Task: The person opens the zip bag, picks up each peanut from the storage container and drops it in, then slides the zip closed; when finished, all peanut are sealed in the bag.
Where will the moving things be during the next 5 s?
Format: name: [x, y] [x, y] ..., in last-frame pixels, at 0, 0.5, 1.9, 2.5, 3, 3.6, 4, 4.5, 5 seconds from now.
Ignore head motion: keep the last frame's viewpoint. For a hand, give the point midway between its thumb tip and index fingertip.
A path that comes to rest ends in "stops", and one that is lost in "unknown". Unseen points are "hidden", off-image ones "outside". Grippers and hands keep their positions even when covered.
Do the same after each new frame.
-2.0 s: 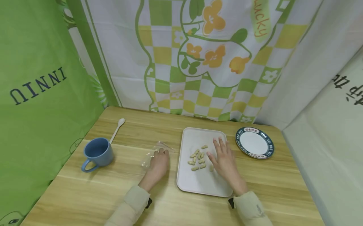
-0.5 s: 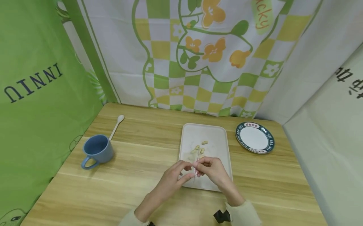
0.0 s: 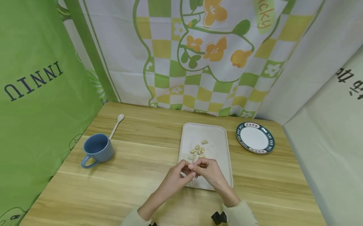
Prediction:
clear plastic zip bag: [191, 163] [191, 163] [190, 163] [186, 163] [185, 165] [188, 167] [190, 171] [188, 170] [185, 171]
left hand: [197, 171] [193, 172] [191, 171] [181, 166] [185, 170] [196, 171] stops

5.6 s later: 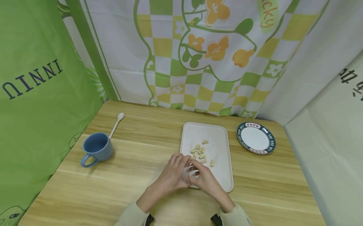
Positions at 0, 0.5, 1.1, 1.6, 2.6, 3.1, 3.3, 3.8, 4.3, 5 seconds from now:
clear plastic zip bag: [185, 172] [184, 172] [184, 171] [178, 165] [178, 161] stops
peanut in shell: [213, 163] [213, 163] [213, 163] [213, 163] [211, 164] [212, 163] [213, 161] [212, 156] [207, 154] [195, 157]
left hand: [194, 170] [192, 169] [192, 169] [186, 162] [185, 160] stops
right hand: [188, 169] [189, 169] [189, 167] [210, 149] [214, 161] [215, 160] [216, 158] [215, 153] [210, 153] [197, 156]

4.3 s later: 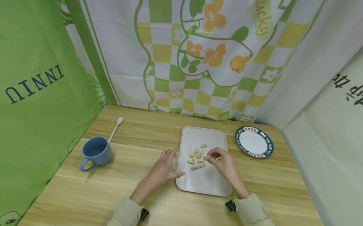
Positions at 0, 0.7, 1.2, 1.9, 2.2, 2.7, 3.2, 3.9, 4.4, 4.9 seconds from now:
peanut in shell: [205, 158] [193, 160] [186, 163] [182, 166] hidden hidden hidden hidden hidden hidden
right hand: [209, 156] [196, 159] [190, 163] [186, 166] [189, 163] [210, 150] [209, 144] stops

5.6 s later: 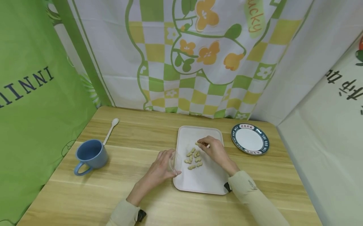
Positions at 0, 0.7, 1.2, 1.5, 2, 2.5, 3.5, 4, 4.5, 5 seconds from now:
peanut in shell: [198, 144] [192, 148] [182, 156] [179, 159] hidden hidden hidden hidden hidden hidden
right hand: [201, 144] [194, 148] [185, 155] [183, 158] [183, 159] [197, 148] [202, 163] stops

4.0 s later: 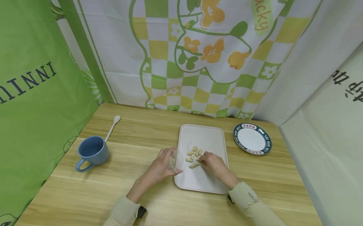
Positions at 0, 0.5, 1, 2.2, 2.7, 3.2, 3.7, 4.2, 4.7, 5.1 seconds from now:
peanut in shell: [200, 163] [200, 163] [199, 159] [188, 154] [182, 157] [179, 160] hidden hidden hidden hidden
right hand: [203, 163] [202, 163] [203, 161] [193, 155] [187, 158] [185, 160] [185, 160] [194, 158] [197, 165] [196, 165]

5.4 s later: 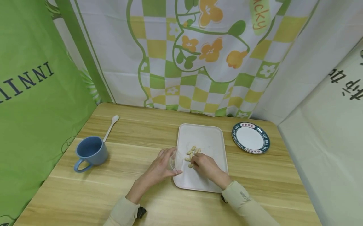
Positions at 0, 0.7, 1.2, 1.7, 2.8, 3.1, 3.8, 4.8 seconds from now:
peanut in shell: [192, 166] [193, 162] [193, 158] [192, 155] [182, 159] [180, 159] hidden hidden
right hand: [195, 164] [197, 162] [197, 159] [195, 155] [186, 159] [184, 159] [188, 154] [201, 154]

